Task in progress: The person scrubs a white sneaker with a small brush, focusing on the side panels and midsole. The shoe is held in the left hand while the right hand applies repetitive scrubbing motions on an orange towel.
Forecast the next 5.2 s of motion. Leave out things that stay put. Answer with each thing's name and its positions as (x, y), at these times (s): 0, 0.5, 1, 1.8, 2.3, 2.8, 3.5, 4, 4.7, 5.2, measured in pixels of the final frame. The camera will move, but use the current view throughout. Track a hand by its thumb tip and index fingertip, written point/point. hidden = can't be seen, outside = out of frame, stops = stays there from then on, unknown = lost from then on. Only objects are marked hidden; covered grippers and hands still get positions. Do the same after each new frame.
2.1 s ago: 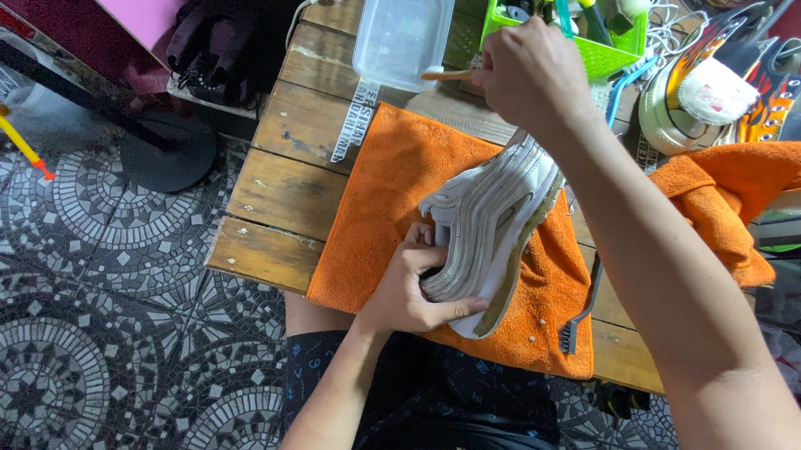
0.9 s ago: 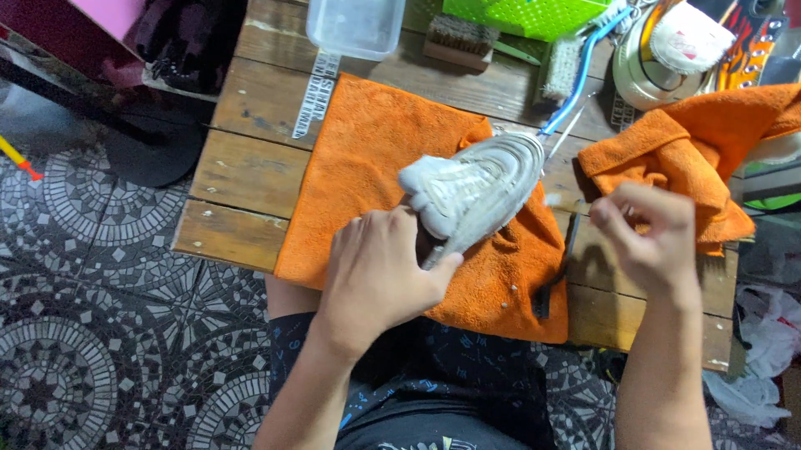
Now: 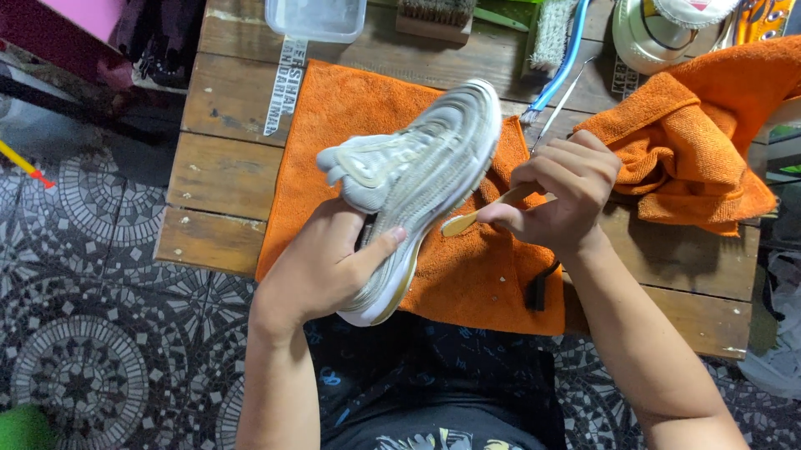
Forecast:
small wooden toothbrush: (488, 210) (468, 193) (468, 183) (495, 153) (461, 192) (470, 183) (448, 196) (494, 141) (485, 156) (478, 166)
right hand: (476, 220)/(519, 198) (469, 197)/(499, 184) (467, 184)/(501, 173) (492, 154)/(522, 153) (453, 201)/(488, 188) (466, 184)/(503, 182) (443, 208)/(479, 188) (491, 137)/(526, 153) (483, 155)/(518, 160) (473, 170)/(512, 173)

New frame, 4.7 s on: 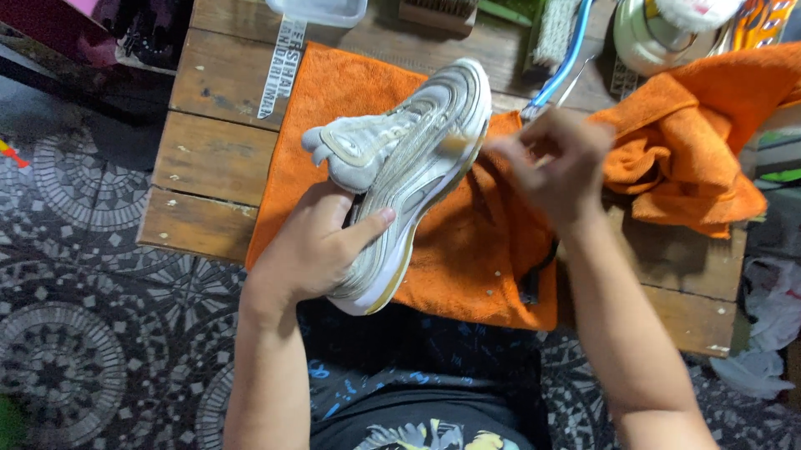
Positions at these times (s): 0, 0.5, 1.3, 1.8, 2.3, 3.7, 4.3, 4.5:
small wooden toothbrush: (488, 145) (481, 154) (452, 191) (459, 172) (489, 128) (479, 136) (459, 161) (477, 137)
left hand: (391, 212)/(390, 184) (395, 212)/(401, 179) (394, 206)/(395, 188) (408, 186)/(383, 198) (384, 199)/(392, 170) stops
right hand: (487, 143)/(522, 150) (477, 158)/(515, 163) (440, 181)/(483, 188) (452, 159)/(493, 178) (481, 130)/(518, 143) (475, 132)/(510, 150) (454, 155)/(492, 167) (471, 129)/(507, 144)

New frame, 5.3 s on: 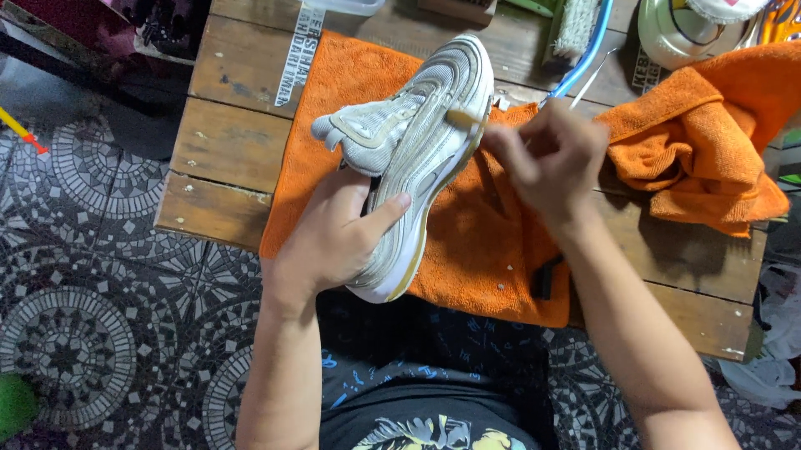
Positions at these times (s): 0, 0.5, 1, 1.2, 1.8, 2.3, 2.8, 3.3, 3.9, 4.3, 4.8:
small wooden toothbrush: (492, 127) (437, 187) (489, 129) (468, 156) (486, 148) (499, 128) (509, 97) (443, 190) (458, 172) (478, 153) (450, 194)
left hand: (399, 185)/(411, 159) (392, 192)/(402, 151) (402, 190)/(399, 173) (393, 200)/(397, 167) (411, 208)/(405, 160) (409, 204)/(404, 158) (405, 199)/(398, 157) (384, 213)/(365, 202) (387, 198)/(375, 187) (390, 214)/(385, 226) (389, 218)/(377, 232)
right hand: (491, 120)/(520, 138) (434, 180)/(464, 185) (485, 120)/(519, 148) (473, 135)/(505, 165) (487, 147)/(515, 156) (497, 129)/(530, 143) (512, 94)/(544, 122) (437, 185)/(469, 191) (453, 161)/(477, 176) (476, 146)/(496, 151) (439, 193)/(472, 187)

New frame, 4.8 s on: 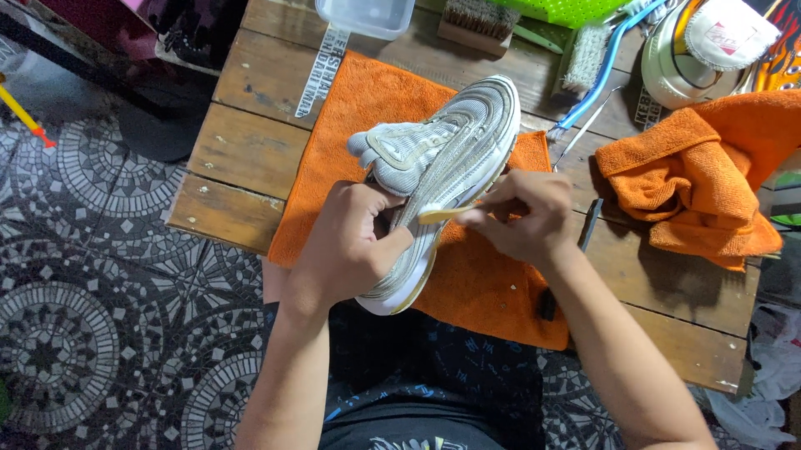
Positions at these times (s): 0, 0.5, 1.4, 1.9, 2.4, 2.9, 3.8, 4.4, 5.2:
small wooden toothbrush: (464, 211) (481, 191) (496, 175) (517, 151) (537, 140) (525, 169) (542, 147) (554, 129) (549, 135)
left hand: (407, 228)/(394, 241) (404, 224)/(396, 237) (400, 221)/(392, 233) (394, 224)/(384, 235) (404, 227)/(397, 237) (409, 231)/(400, 239) (401, 221)/(389, 237) (402, 221)/(375, 230) (404, 224)/(374, 231)
right hand: (454, 209)/(485, 205) (479, 185)/(503, 190) (495, 169)/(520, 173) (517, 148)/(540, 154) (541, 134)/(561, 145) (518, 163)/(544, 162) (535, 145)/(563, 149) (549, 127)/(575, 141) (543, 133)/(569, 146)

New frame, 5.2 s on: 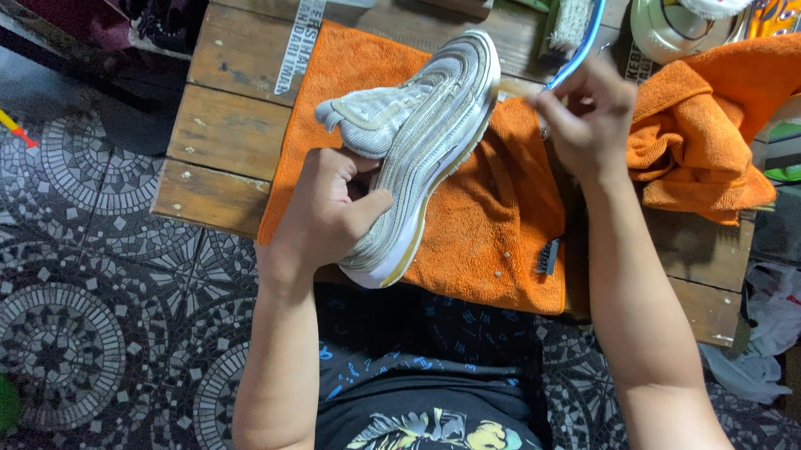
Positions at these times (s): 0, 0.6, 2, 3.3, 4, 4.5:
small wooden toothbrush: (532, 93) (532, 82) (512, 107) (483, 151) (526, 99) (514, 117)
left hand: (386, 192)/(354, 202) (397, 194)/(364, 206) (399, 197)/(367, 210) (400, 200)/(384, 213) stops
right hand: (526, 90)/(554, 102) (529, 81)/(551, 100) (506, 105)/(538, 123) (473, 144)/(500, 144) (518, 99)/(539, 99) (511, 118)/(535, 121)

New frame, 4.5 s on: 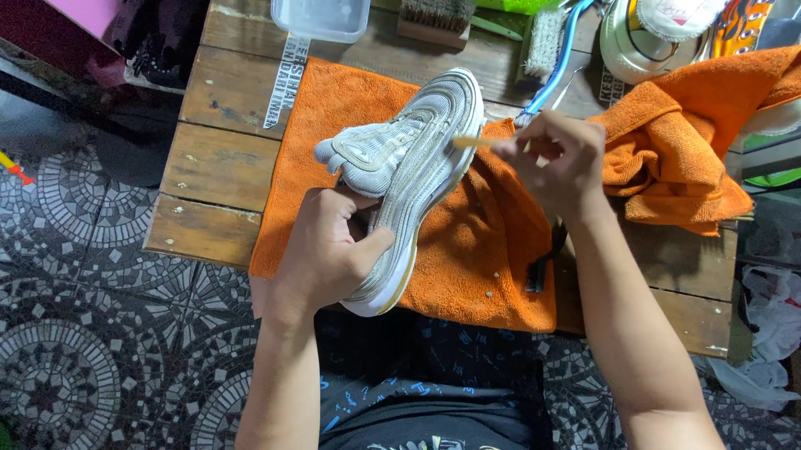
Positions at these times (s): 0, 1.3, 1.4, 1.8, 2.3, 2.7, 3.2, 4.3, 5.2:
white sneaker: (404, 185) (401, 183) (402, 186) (404, 187) (401, 188) (397, 185) (392, 183) (434, 182) (432, 178)
small wooden toothbrush: (496, 144) (497, 136) (487, 151) (501, 136) (504, 140) (511, 122) (490, 158) (562, 127) (476, 180)
left hand: (384, 230)/(372, 246) (384, 226)/(373, 240) (386, 230)/(373, 242) (387, 229)/(381, 240) (388, 230)/(378, 240) (381, 224)/(369, 238) (375, 224)/(361, 240) (392, 212)/(396, 212) (406, 219)/(412, 190)
right hand: (493, 145)/(516, 146) (491, 132)/(508, 136) (482, 147)/(501, 150) (493, 136)/(510, 138) (497, 143)/(515, 138) (498, 127)/(519, 128) (479, 156)/(498, 153) (581, 111)/(573, 128) (495, 149)/(526, 141)

